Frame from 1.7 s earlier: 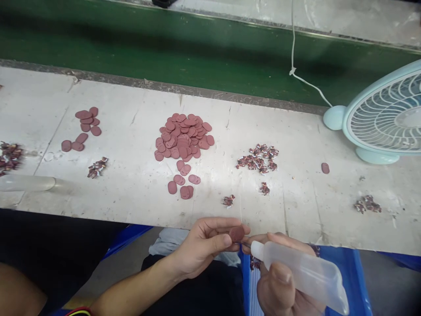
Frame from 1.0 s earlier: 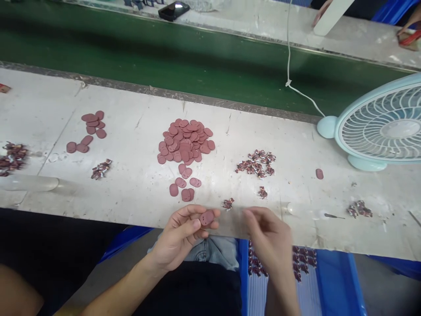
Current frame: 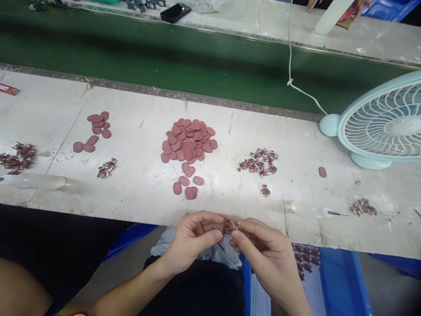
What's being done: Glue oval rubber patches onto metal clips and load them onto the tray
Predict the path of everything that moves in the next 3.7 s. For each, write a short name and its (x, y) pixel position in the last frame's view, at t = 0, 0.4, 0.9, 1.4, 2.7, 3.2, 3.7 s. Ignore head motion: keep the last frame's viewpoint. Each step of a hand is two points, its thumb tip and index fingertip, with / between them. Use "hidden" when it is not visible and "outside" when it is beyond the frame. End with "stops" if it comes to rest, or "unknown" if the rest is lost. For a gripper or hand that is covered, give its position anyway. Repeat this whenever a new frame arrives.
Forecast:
oval rubber patch: (226, 226) (226, 229) (229, 230) (251, 235) (320, 276) hidden hidden
metal clip: (234, 226) (231, 228) (233, 230) (257, 231) (322, 276) hidden hidden
oval rubber patch: hidden hidden hidden hidden hidden (213, 219) (195, 209)
left hand: (221, 234)/(223, 222) (222, 235)/(223, 234) (225, 236)/(226, 236) (227, 229)/(231, 220) unknown
right hand: (234, 235)/(228, 223) (232, 235)/(227, 222) (234, 236)/(231, 224) (258, 237)/(257, 229) (318, 270)/(323, 270) (289, 234)/(288, 226) (226, 200)/(231, 177)

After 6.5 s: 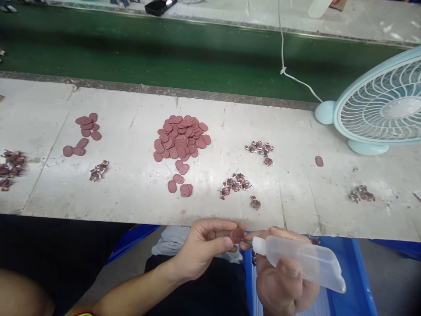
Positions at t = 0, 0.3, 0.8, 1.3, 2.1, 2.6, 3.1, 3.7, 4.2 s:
translucent glue bottle: hidden (303, 259) (305, 262) (310, 221) (307, 204) stops
oval rubber patch: (237, 235) (237, 236) (237, 235) (232, 231) (226, 223) (230, 232) (215, 206) stops
metal clip: (255, 203) (255, 203) (255, 203) (255, 203) (257, 231) (248, 234) (253, 232) (241, 240) hidden
left hand: (235, 242)/(237, 228) (235, 242)/(237, 227) (234, 241)/(236, 227) (229, 236)/(230, 223) (225, 231)/(226, 219) (228, 239)/(233, 229) (213, 224)/(223, 214) (233, 244)/(238, 249) (216, 239)/(220, 243)

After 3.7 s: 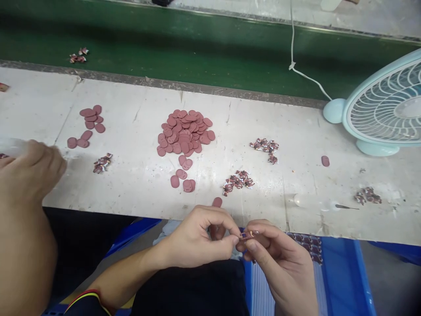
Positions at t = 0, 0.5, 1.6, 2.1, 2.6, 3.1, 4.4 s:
oval rubber patch: (217, 203) (217, 203) (219, 211) (230, 237) (222, 224) (232, 233) (239, 231)
metal clip: (246, 235) hidden (244, 219) (237, 246) (256, 243) (244, 239) (246, 231)
left hand: (236, 240)/(241, 245) (219, 235)/(223, 238) (218, 219)/(225, 207) (229, 251)/(243, 227) (218, 233)/(226, 212) (230, 247)/(232, 223) (239, 242)/(238, 240)

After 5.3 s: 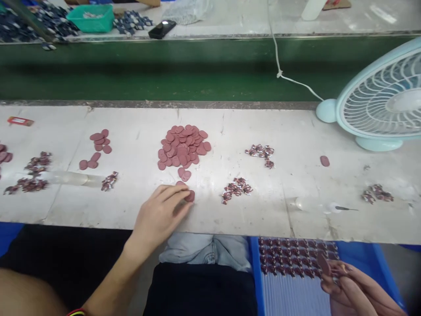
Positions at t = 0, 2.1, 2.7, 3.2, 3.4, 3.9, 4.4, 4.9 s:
oval rubber patch: hidden hidden (213, 246) (198, 238) (205, 238) (221, 240) (225, 239) (222, 237)
metal clip: hidden hidden hidden (232, 211) (236, 234) (238, 244) (231, 236) (227, 236)
left hand: (188, 203)/(193, 194) (237, 264)/(240, 256) (211, 251)/(217, 233) (195, 245)/(202, 227) (203, 250)/(207, 224) (215, 245)/(215, 239) (224, 253)/(220, 235) (221, 248)/(217, 240)

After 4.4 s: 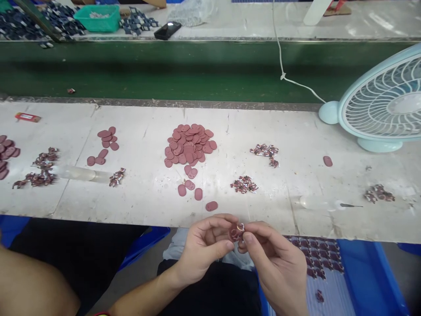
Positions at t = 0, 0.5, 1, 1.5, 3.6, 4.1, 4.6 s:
oval rubber patch: (235, 233) (232, 230) (233, 231) (233, 232) (332, 282) hidden hidden
metal clip: (240, 230) (236, 230) (237, 229) (238, 230) (334, 280) hidden hidden
oval rubber patch: (211, 206) (211, 206) (211, 206) (211, 206) hidden hidden (197, 211)
left hand: (233, 246)/(230, 229) (230, 241)/(226, 234) (231, 242)/(231, 237) (232, 241)/(231, 238) unknown
right hand: (244, 235)/(243, 227) (239, 239)/(231, 226) (240, 238)/(232, 226) (240, 240)/(232, 229) (331, 277)/(337, 275) (330, 294)/(335, 293) unknown

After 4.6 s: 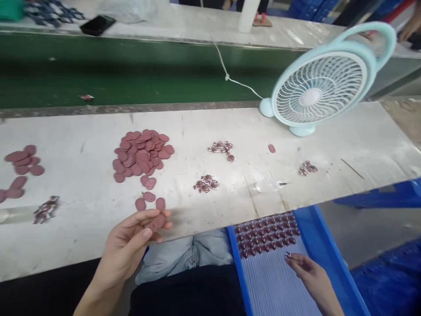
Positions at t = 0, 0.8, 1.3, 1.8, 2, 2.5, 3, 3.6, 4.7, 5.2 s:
translucent glue bottle: (266, 186) (265, 185) (242, 243) (234, 240) (230, 244) (228, 247) (257, 193) (240, 187) stops
oval rubber patch: (156, 224) (160, 242) (185, 240) (181, 239) (179, 239) (179, 238) (170, 239) (163, 233) (179, 244) (180, 246)
metal clip: hidden hidden hidden hidden hidden hidden hidden (209, 195) (198, 237) (200, 239)
left hand: (155, 224)/(159, 212) (168, 235)/(176, 222) (192, 238)/(200, 223) (190, 237)/(198, 223) (188, 238)/(197, 222) (188, 237)/(197, 222) (182, 236)/(189, 222) (170, 229)/(178, 218) (189, 246)/(188, 247) (192, 250)/(191, 250)

